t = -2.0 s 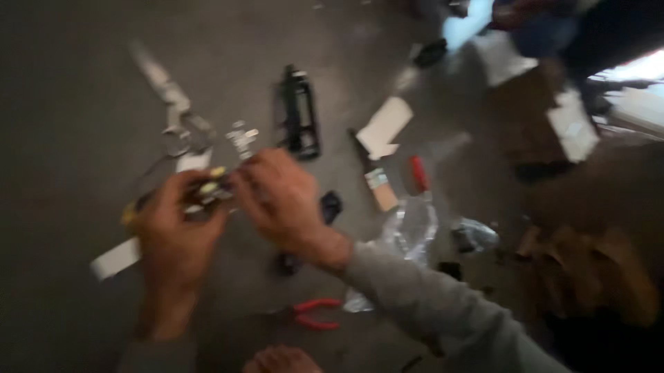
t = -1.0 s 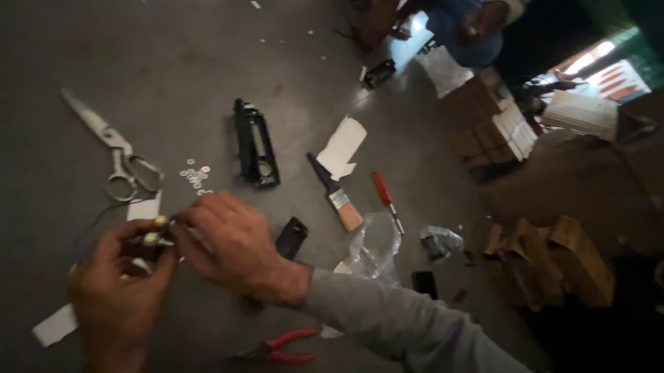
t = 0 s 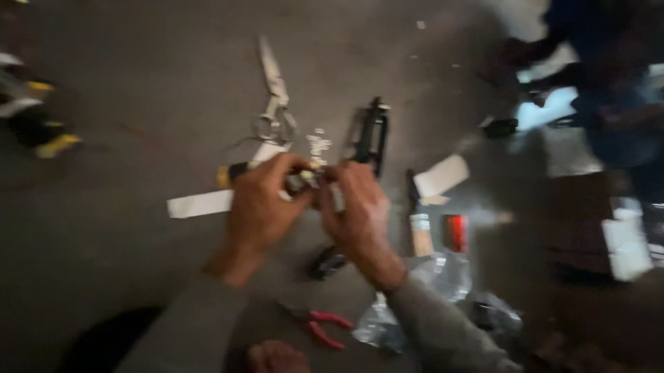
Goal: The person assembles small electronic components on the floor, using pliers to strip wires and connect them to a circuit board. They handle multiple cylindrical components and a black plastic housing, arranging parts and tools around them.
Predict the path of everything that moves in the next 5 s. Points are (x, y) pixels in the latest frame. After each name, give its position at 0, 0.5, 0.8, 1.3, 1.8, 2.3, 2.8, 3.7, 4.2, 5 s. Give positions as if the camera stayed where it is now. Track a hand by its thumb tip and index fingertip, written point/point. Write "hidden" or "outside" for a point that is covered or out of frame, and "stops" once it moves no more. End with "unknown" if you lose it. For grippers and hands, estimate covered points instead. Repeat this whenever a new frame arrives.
wired circuit board with black plate and taped cylinder: (303, 180) (226, 174) (243, 185) (200, 172) (194, 173) (206, 184) (179, 171) (163, 180) (194, 222) (193, 229)
red-handled needle-nose pliers: (315, 321) (315, 321) (315, 321) (315, 321) (315, 321) (315, 321) (315, 321) (228, 354) outside (275, 242)
left hand: (319, 187)/(308, 165) (241, 181)/(227, 158) (251, 198)/(244, 168) (217, 186)/(201, 153) (207, 190)/(192, 158) (210, 197)/(196, 167) (197, 185)/(184, 156) (175, 183)/(169, 162) (209, 223)/(206, 209) (193, 232)/(203, 232)
right hand: (319, 183)/(327, 172) (248, 174)/(253, 166) (261, 181)/(267, 180) (220, 178)/(227, 168) (215, 167)/(231, 169) (239, 176)/(237, 186) (187, 167)/(199, 165) outside/(243, 340) outside (291, 252)/(297, 229)

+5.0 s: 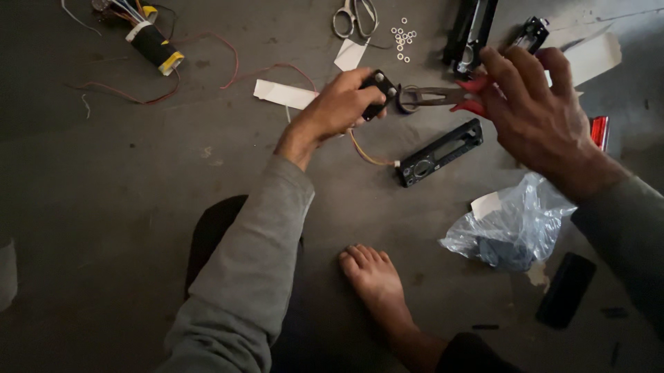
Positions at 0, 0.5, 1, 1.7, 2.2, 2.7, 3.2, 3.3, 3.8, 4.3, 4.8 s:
wired circuit board with black plate and taped cylinder: (377, 93) (378, 104) (386, 76) (382, 91) (390, 74) (384, 85) (389, 82) (393, 78) (396, 78) (394, 88) (395, 90)
red-handled needle-nose pliers: (460, 96) (447, 97) (446, 86) (449, 86) (450, 83) (449, 77) (454, 82) (458, 82) (464, 75) stops
left hand: (379, 95)/(384, 98) (380, 96)/(382, 107) (388, 78)/(393, 69) (381, 84)/(388, 93) (394, 77)/(396, 67) (384, 81)/(395, 83) (387, 90)/(399, 74) (396, 85)/(403, 68) (417, 95)/(407, 82) (413, 105)/(406, 94) (413, 107)/(404, 91)
right hand: (476, 105)/(487, 77) (468, 99)/(472, 79) (453, 101)/(471, 94) (465, 91)/(478, 59) (453, 98)/(469, 83) (466, 81)/(476, 46) (464, 94)/(483, 74) (463, 98)/(483, 82) (475, 84)/(498, 50) (493, 85)/(503, 56) (485, 84)/(495, 50)

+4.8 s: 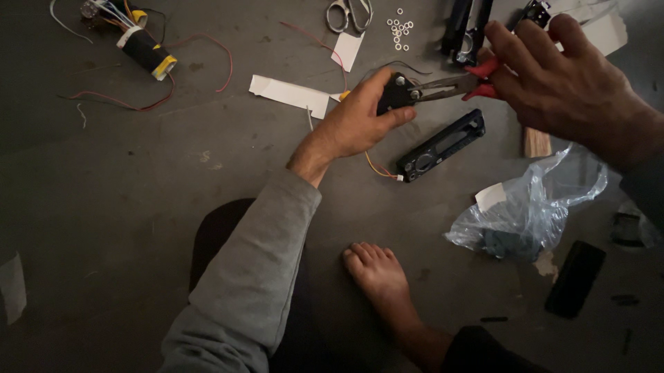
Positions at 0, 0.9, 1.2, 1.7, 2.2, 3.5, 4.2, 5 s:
wired circuit board with black plate and taped cylinder: (397, 94) (393, 97) (390, 99) (398, 102) (394, 94) (391, 121) (394, 111) (373, 126)
red-handled needle-nose pliers: (470, 83) (464, 86) (461, 86) (469, 96) (459, 110) (453, 107) (451, 112) (437, 114)
left hand: (416, 112)/(406, 95) (411, 118)/(407, 94) (407, 116)/(394, 99) (411, 119)/(407, 100) (408, 104)/(401, 91) (395, 83)/(398, 124) (384, 82)/(393, 121) (369, 82)/(379, 125)
right hand: (489, 85)/(498, 52) (485, 82)/(494, 56) (489, 81)/(495, 57) (492, 100)/(510, 79) (467, 120)/(488, 114) (482, 105)/(489, 91) (466, 123)/(488, 112) (475, 122)/(477, 110)

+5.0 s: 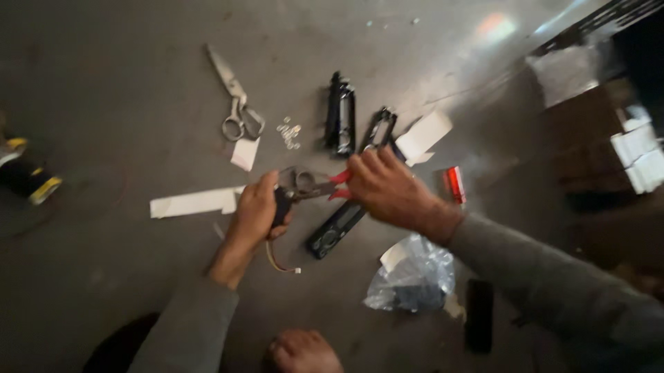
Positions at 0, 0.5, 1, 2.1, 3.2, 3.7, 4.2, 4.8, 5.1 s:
wired circuit board with black plate and taped cylinder: (281, 205) (282, 206) (280, 213) (253, 221) (260, 210) (260, 211) stops
red-handled needle-nose pliers: (332, 188) (337, 181) (335, 188) (299, 194) (322, 186) stops
left hand: (271, 170)/(286, 203) (281, 174)/(294, 208) (286, 181)/(290, 218) (265, 190)/(264, 226) (266, 181)/(266, 209) (264, 184)/(272, 214) (265, 184)/(273, 213) (266, 185)/(274, 216) (268, 188)/(274, 211)
right hand: (362, 190)/(361, 181) (282, 349)/(275, 335) (280, 349)/(272, 334) (322, 187)/(310, 175) (273, 342)/(263, 326) stops

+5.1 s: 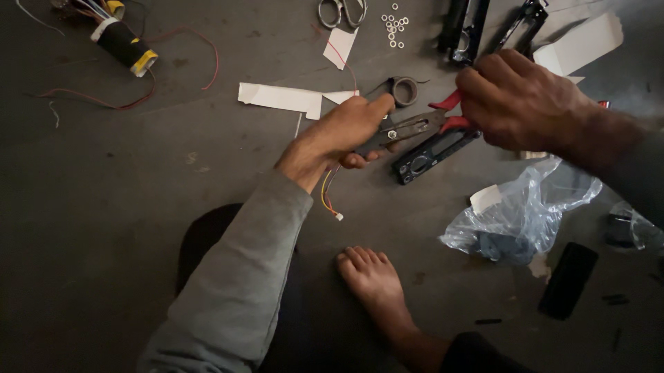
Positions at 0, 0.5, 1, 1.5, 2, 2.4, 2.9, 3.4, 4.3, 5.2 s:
wired circuit board with black plate and taped cylinder: (377, 138) (389, 139) (384, 147) (379, 167) (393, 167) (400, 166) (393, 143) (388, 88) (465, 96) (474, 136)
red-handled needle-nose pliers: (438, 117) (446, 116) (461, 108) (445, 123) (449, 128) (453, 130) (471, 114) (484, 222) (483, 209) (483, 209)
left hand: (389, 104)/(390, 136) (400, 97)/(406, 133) (396, 73)/(398, 157) (418, 99)/(405, 171) (403, 205)/(383, 191) (410, 201)/(393, 188) (415, 175)/(400, 168) (388, 72)/(412, 72) (474, 128)/(484, 56) (457, 144)/(494, 106)
right hand: (350, 271)/(344, 256) (351, 275)/(345, 258) (352, 274)/(345, 256) (351, 274)/(344, 257) (353, 271)/(346, 255) (355, 270)/(351, 256) (481, 151)/(471, 133) (461, 232)/(452, 228) (472, 197)/(466, 181) (489, 157)/(477, 128)

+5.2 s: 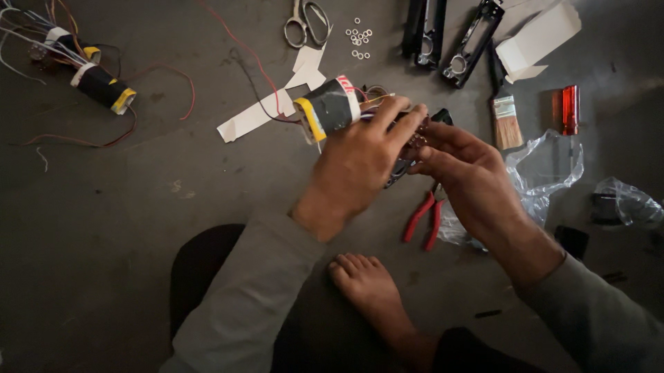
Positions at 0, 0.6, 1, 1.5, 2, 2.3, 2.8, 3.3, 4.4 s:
wired circuit board with black plate and taped cylinder: (411, 135) (421, 126) (420, 121) (424, 118) (425, 123) (423, 128) (422, 130) (422, 134) (470, 133)
left hand: (396, 144)/(420, 105) (410, 141)/(423, 80) (417, 143)/(414, 72) (420, 142)/(407, 70) (389, 145)/(413, 72) (393, 143)/(413, 77) (409, 138)/(424, 86) (420, 147)/(446, 99) (459, 163)/(457, 116)
right hand: (426, 152)/(416, 127) (437, 143)/(424, 131) (442, 137)/(428, 125) (446, 134)/(434, 123) (450, 131)/(433, 131) (441, 141)/(430, 135) (432, 144)/(422, 139) (432, 150)/(429, 137) (479, 156)/(500, 151)

